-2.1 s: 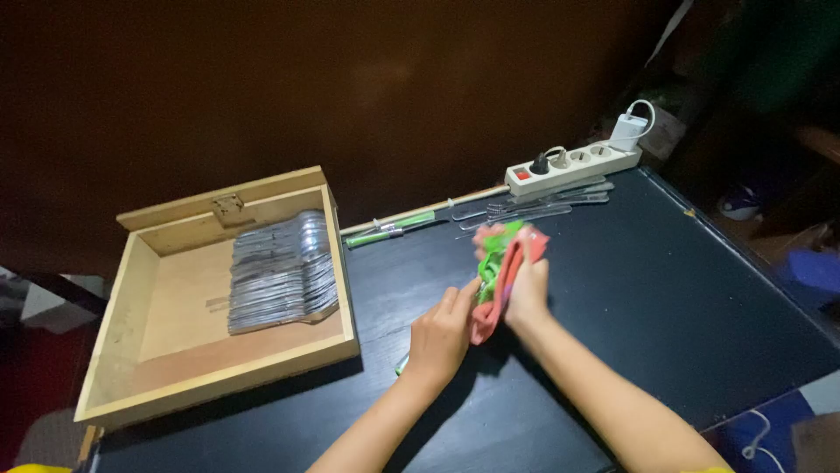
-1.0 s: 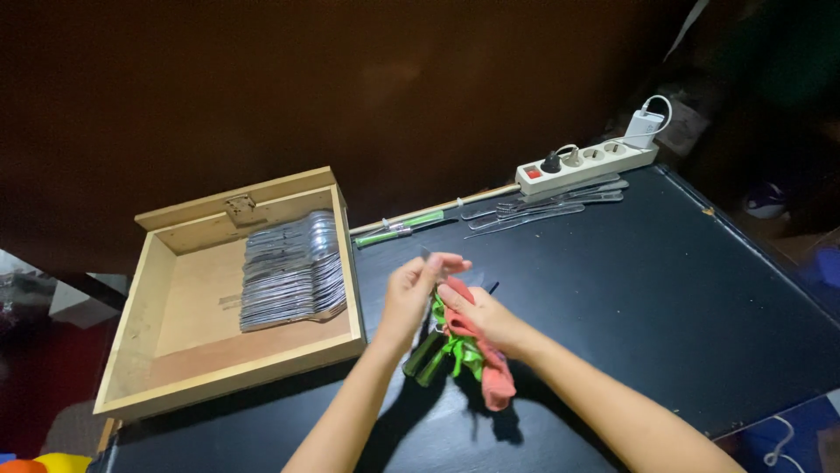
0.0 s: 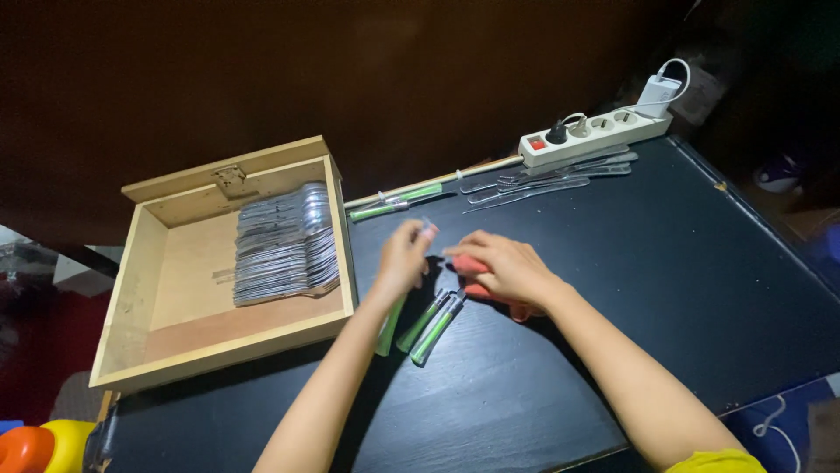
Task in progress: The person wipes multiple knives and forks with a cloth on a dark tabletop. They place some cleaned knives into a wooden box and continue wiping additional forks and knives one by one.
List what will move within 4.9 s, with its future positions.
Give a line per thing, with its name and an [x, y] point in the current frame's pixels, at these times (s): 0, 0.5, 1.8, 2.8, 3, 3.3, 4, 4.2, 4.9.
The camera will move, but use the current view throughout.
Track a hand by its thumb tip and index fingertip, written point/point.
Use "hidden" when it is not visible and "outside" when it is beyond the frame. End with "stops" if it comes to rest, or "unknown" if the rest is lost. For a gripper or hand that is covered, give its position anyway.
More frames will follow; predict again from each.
pink and green cloth: [480, 279] [482, 270] [508, 252] [496, 261] [502, 254] [484, 274] [483, 270] [487, 276] [465, 310]
green-handled knife: [399, 305] [404, 322] stops
green-handled knife: [404, 196] [397, 195] [497, 275] [477, 262] [478, 265] [487, 238] [468, 254] [467, 257] [414, 252]
left hand: [431, 230]/[428, 226] [431, 211]/[422, 185] [510, 298]/[527, 292] [470, 275]/[483, 279] [480, 273]/[488, 287] [470, 278]/[481, 278] [475, 281]/[483, 264] [459, 248]/[450, 217] [412, 223]/[442, 225]
right hand: [469, 270]/[454, 260] [477, 264]/[467, 259] [490, 224]/[461, 223] [489, 214]/[480, 217] [503, 206]/[496, 207] [483, 224]/[472, 231] [481, 227]/[479, 221] [475, 222]/[472, 243] [432, 286]/[449, 292]

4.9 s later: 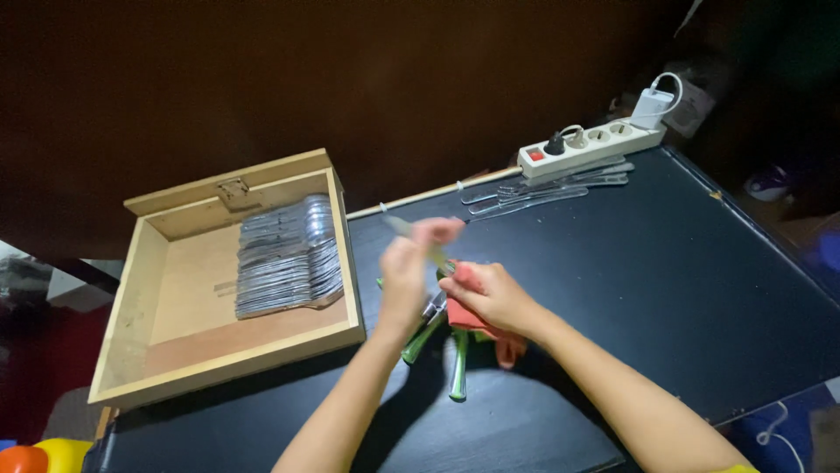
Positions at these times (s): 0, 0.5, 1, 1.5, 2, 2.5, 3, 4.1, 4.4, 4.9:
pink and green cloth: [475, 313] [498, 309] [541, 319] [542, 224] [545, 224] [529, 233] [530, 231] [484, 295] [478, 294] [479, 288]
green-handled knife: [430, 252] [433, 267] [501, 300] [488, 309] stops
green-handled knife: [457, 226] [457, 226] [423, 248] [467, 238] [506, 254] [501, 255] [499, 254] [443, 254] [438, 247] [410, 224]
left hand: [424, 225]/[454, 228] [405, 220]/[439, 230] [409, 261]/[405, 252] [449, 258]/[447, 264] [492, 270]/[495, 277] [494, 267]/[496, 271] [494, 265]/[492, 267] [425, 218]/[442, 212] [412, 214]/[431, 206] [415, 217]/[444, 212]
right hand: [442, 289]/[459, 295] [459, 280]/[470, 297] [499, 302]/[521, 308] [575, 181]/[530, 195] [561, 185]/[544, 186] [542, 186]/[525, 190] [548, 185]/[528, 189] [449, 261]/[451, 283] [446, 275]/[452, 295] [457, 232]/[460, 281]

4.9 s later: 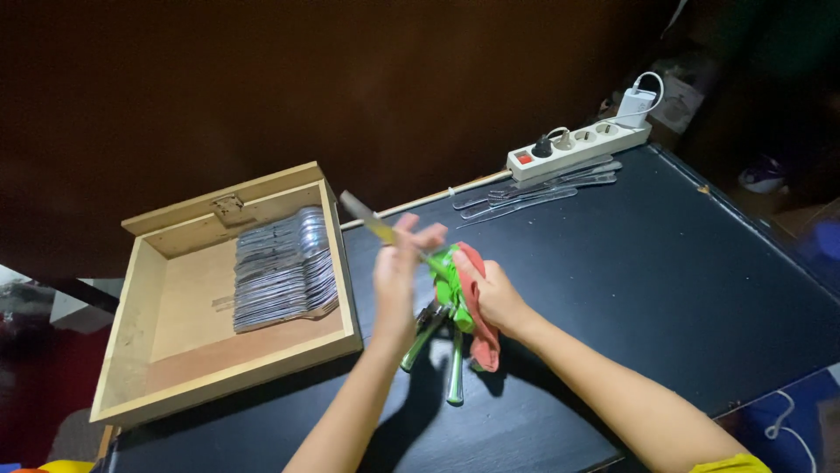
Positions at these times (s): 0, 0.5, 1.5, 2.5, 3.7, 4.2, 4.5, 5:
pink and green cloth: [467, 302] [457, 306] [551, 243] [562, 243] stops
green-handled knife: [457, 360] [457, 360] [457, 360] [407, 358] [241, 348] [225, 359] stops
green-handled knife: [475, 364] [475, 364] [475, 364] [475, 364] [475, 364] [475, 364] [475, 364] [470, 329]
green-handled knife: [396, 240] [398, 241] [388, 290] hidden hidden hidden hidden hidden
left hand: [401, 233]/[431, 227] [412, 239]/[428, 236] [388, 308]/[389, 292] [290, 327]/[288, 350] [226, 323]/[231, 357] [224, 331]/[229, 365] stops
right hand: [445, 247]/[450, 295] [436, 280]/[446, 302] [542, 223]/[554, 192] [475, 350]/[463, 343] [283, 335]/[273, 331] [304, 319]/[297, 318] [479, 311]/[458, 307] [494, 337]/[479, 336]

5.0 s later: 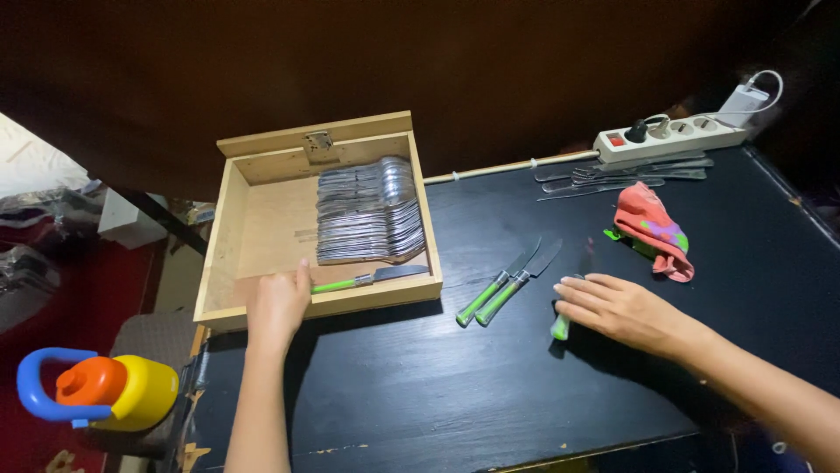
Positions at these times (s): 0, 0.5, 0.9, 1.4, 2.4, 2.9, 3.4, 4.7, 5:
green-handled knife: [500, 280] [500, 280] [500, 280] [500, 280] [500, 280] [500, 280] [500, 280] [354, 267] [343, 273]
green-handled knife: [518, 281] [518, 281] [518, 281] [518, 281] [476, 272] [343, 272] [353, 270] stops
green-handled knife: [574, 292] [386, 242] [335, 258] [348, 270] [364, 268] hidden hidden hidden hidden
left hand: [307, 265]/[301, 302] [301, 264]/[299, 283] [300, 270]/[293, 270] [302, 270]/[300, 292] [302, 266]/[300, 290] [309, 258]/[303, 292] stops
right hand: [576, 307]/[559, 304] [390, 249]/[389, 238] [328, 265]/[326, 256] [337, 260]/[333, 250] [480, 274]/[486, 267] [349, 280]/[351, 271] [361, 276]/[357, 275] [374, 265]/[372, 259] [353, 280]/[351, 271]

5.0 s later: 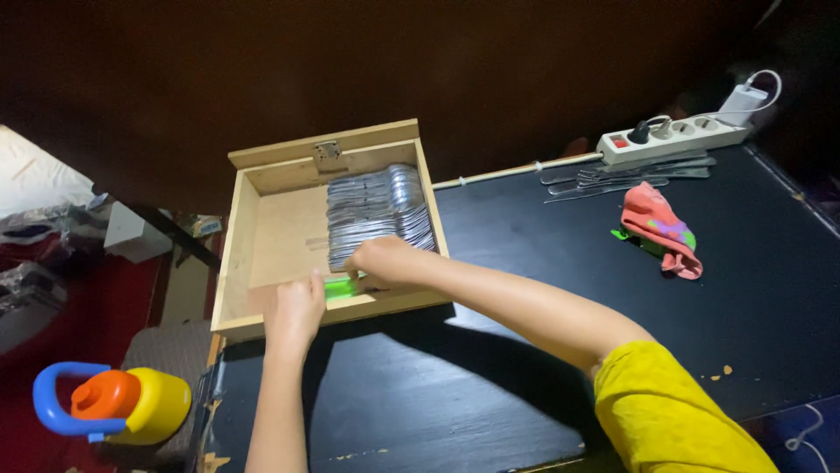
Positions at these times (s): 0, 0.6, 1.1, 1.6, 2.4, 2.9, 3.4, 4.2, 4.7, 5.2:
pink and green cloth: [659, 229] [659, 229] [639, 219] [639, 237] [686, 215] [674, 218] [661, 210] [618, 223] [619, 222] [629, 242]
green-handled knife: [352, 281] [368, 274] stops
bunch of steel cutlery: [627, 176] [627, 176] [627, 176] [627, 176] [627, 176] [631, 189] [622, 190] [587, 212] [587, 214] [637, 199]
left hand: [319, 276]/[316, 304] [323, 273]/[319, 309] [320, 269]/[315, 294] [352, 252]/[352, 225] [617, 189]/[593, 174] [610, 195]/[597, 178] [604, 198]/[596, 184] [563, 220]/[563, 206] [563, 225]/[551, 189] [555, 249]/[573, 249]
right hand: [362, 288]/[360, 279] [413, 258]/[412, 255] [637, 201]/[643, 188] [630, 239]/[631, 211] [681, 205]/[694, 188] [669, 211]/[669, 179] [647, 197]/[652, 173] [602, 217]/[601, 207] [607, 215]/[601, 208] [585, 204]/[582, 186]

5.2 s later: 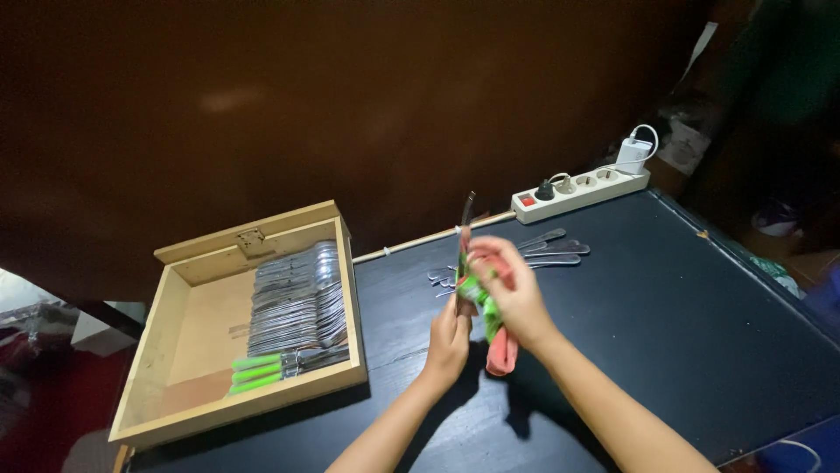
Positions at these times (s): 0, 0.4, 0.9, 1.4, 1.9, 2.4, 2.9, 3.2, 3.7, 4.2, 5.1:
pink and green cloth: [492, 309] [481, 292] [475, 300] [477, 296] [519, 267] [476, 303] [474, 298] [502, 279] [459, 320] [458, 338] [462, 334]
all-steel table knife: [465, 250] [475, 259] [489, 267] [487, 268] [499, 293] [485, 273] [486, 272] [499, 286] [466, 260] [425, 284] [407, 276]
left hand: [464, 310]/[482, 307] [464, 319]/[481, 313] [473, 322]/[482, 335] [474, 323]/[478, 328] [481, 319]/[491, 340] [475, 321]/[484, 333] [478, 334]/[484, 326] [482, 330]/[486, 343] [472, 317]/[481, 326] [415, 271]/[445, 269] [402, 275]/[420, 274]
right hand: [466, 269]/[462, 251] [535, 252]/[476, 255] [483, 267]/[474, 264] [488, 262]/[482, 254] [529, 232]/[523, 229] [489, 265]/[480, 261] [481, 266]/[475, 257] [507, 242]/[502, 235] [456, 288]/[448, 283] [438, 304]/[447, 323] [466, 293]/[455, 293]

